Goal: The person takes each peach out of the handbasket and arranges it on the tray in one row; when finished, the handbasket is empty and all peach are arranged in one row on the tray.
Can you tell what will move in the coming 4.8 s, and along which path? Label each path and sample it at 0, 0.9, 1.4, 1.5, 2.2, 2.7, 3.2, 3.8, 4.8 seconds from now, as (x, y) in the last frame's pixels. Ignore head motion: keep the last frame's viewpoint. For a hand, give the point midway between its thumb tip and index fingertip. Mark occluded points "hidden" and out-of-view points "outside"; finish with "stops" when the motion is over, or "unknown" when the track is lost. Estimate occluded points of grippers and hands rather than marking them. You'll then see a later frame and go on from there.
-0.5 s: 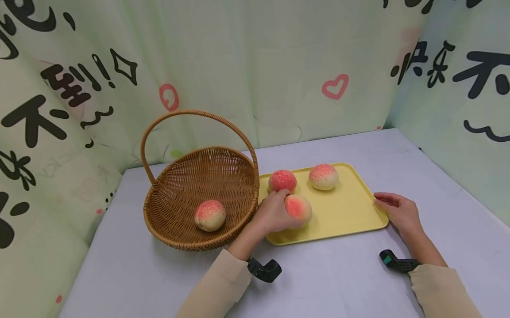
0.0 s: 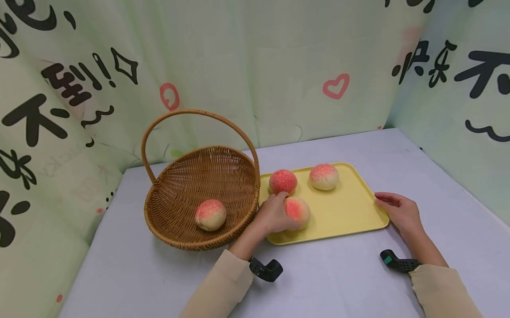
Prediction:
left hand: (300, 209) (301, 208) (302, 208) (302, 208) (272, 191) (244, 179) (230, 179) (221, 195) (223, 213)

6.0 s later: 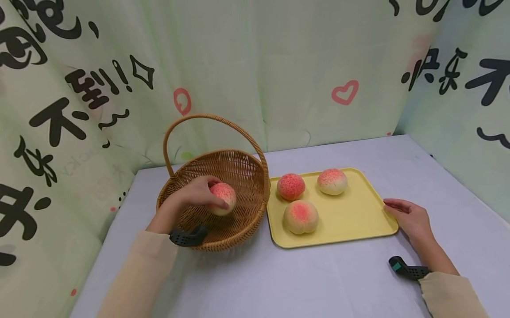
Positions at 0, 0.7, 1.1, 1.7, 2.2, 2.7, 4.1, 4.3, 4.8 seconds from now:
red-speckled cream peach: (222, 199) (228, 194) (245, 198) (283, 207) (321, 214) (341, 213) (354, 203) (353, 206) (355, 208)
left hand: (232, 194) (240, 189) (255, 194) (294, 203) (331, 211) (349, 209) (359, 198) (359, 200) (360, 203)

